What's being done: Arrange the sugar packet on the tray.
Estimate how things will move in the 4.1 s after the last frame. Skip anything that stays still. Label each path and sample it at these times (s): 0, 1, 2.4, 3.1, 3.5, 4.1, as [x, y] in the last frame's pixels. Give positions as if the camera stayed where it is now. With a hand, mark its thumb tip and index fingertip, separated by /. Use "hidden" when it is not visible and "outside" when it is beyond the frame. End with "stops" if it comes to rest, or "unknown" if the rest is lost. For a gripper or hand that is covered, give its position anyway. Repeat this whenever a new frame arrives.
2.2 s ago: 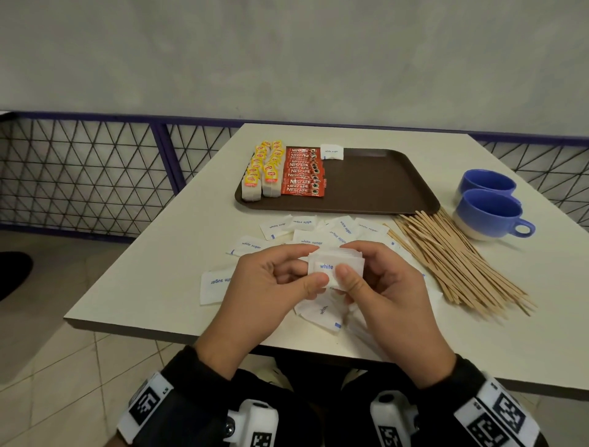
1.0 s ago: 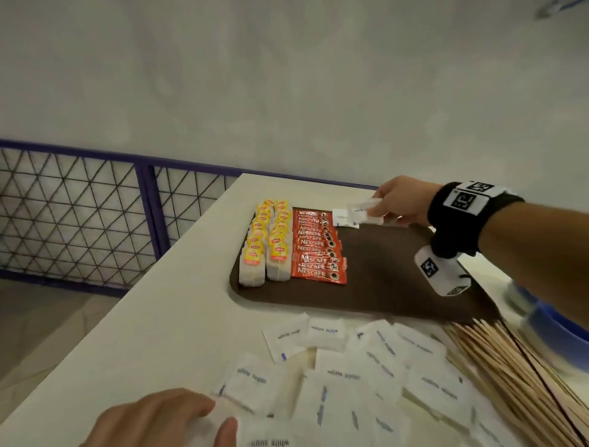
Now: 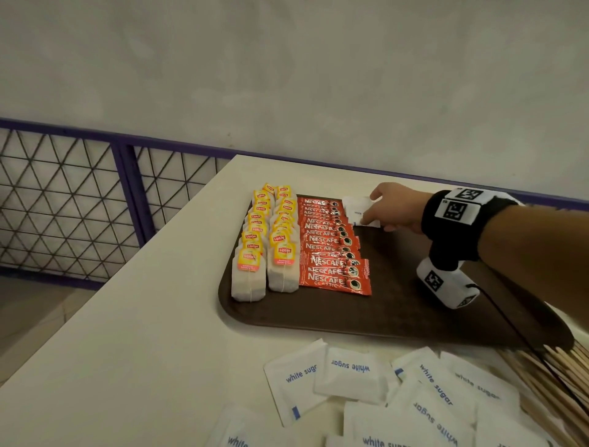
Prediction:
white sugar packet: [244, 431] [244, 431] outside outside outside outside

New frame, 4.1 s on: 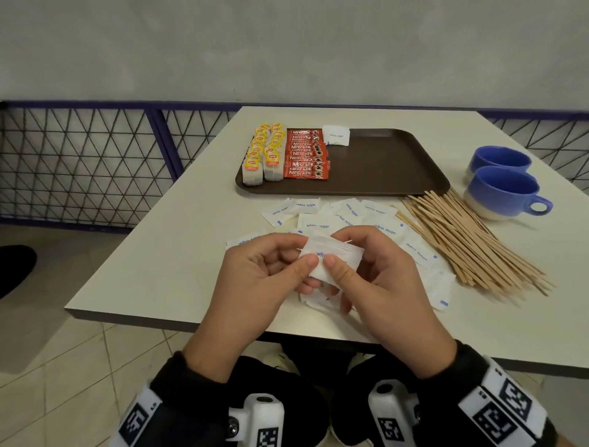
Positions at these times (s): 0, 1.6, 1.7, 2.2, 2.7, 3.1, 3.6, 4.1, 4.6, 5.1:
white sugar packet: [330, 259] hidden hidden hidden hidden [338, 140] stops
white sugar packet: [279, 213] [279, 213] [279, 213] [279, 213] [279, 213] [279, 213] [248, 191] [314, 260] [313, 256] [317, 265]
white sugar packet: [242, 242] [242, 242] [242, 242] [242, 242] [242, 242] [257, 244] [239, 222] [296, 267] hidden hidden

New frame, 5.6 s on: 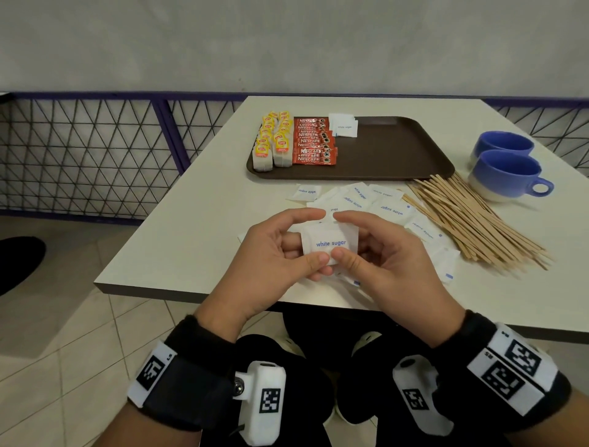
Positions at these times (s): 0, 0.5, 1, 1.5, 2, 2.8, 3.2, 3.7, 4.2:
white sugar packet: [329, 242] [326, 250] [359, 114] [351, 123] [345, 130] stops
white sugar packet: [306, 193] [306, 193] [306, 193] [306, 193] [306, 193] [306, 193] [295, 200] [312, 207] [361, 252]
white sugar packet: [261, 236] [261, 236] [261, 236] [261, 236] [261, 236] [261, 236] [261, 236] [264, 236] [334, 247]
left hand: [325, 258]/[323, 216] [323, 263]/[324, 219] [269, 228]/[271, 219] unknown
right hand: [335, 249]/[334, 213] [333, 247]/[334, 244] [359, 108]/[364, 109] unknown

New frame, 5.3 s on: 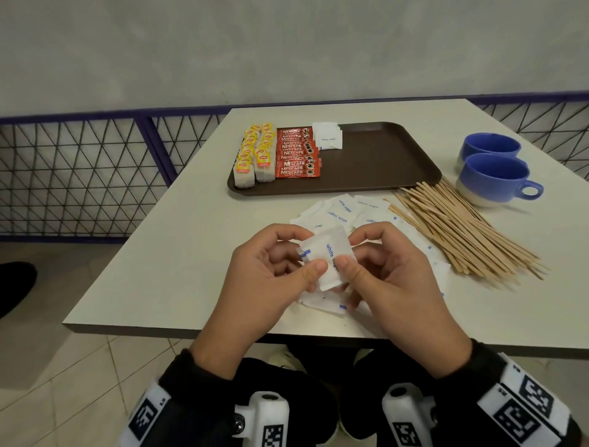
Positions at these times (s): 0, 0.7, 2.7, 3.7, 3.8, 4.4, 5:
white sugar packet: [329, 257] [325, 258] hidden hidden hidden hidden [330, 146]

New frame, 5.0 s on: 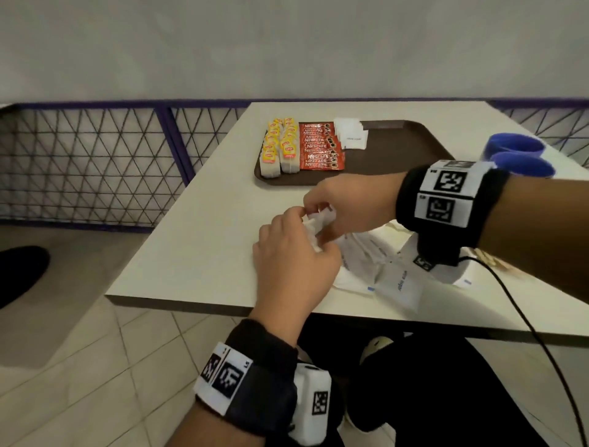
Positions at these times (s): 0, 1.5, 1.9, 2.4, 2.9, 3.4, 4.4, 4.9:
white sugar packet: [316, 227] [348, 250] [351, 250] [358, 243] [364, 238] [377, 253] [379, 222] hidden
white sugar packet: hidden [402, 254] [370, 260] [367, 244] [391, 235] hidden hidden hidden
left hand: [332, 241]/[311, 212] [342, 254]/[358, 244] [365, 254]/[366, 251] [363, 245]/[350, 250] [344, 240]/[347, 249] [373, 261]/[365, 257] [363, 246]/[351, 254] unknown
right hand: [313, 242]/[314, 224] [419, 250]/[410, 228] [391, 258]/[393, 248] [381, 242]/[392, 221] [413, 233]/[410, 222] [385, 247]/[386, 233] [388, 221]/[383, 206] unknown

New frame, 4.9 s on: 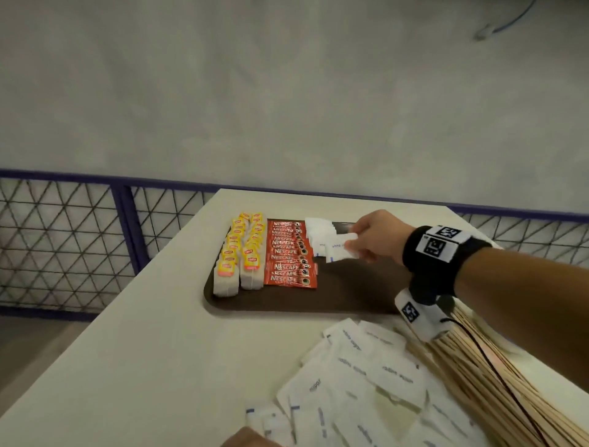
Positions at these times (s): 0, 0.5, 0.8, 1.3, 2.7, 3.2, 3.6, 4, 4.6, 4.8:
white sugar packet: hidden hidden hidden [274, 428] [298, 382] [279, 362] [287, 367] [285, 359] [289, 355] [295, 355]
white sugar packet: hidden hidden hidden hidden [312, 411] [316, 416] [305, 426] [304, 413] [302, 396] [301, 390]

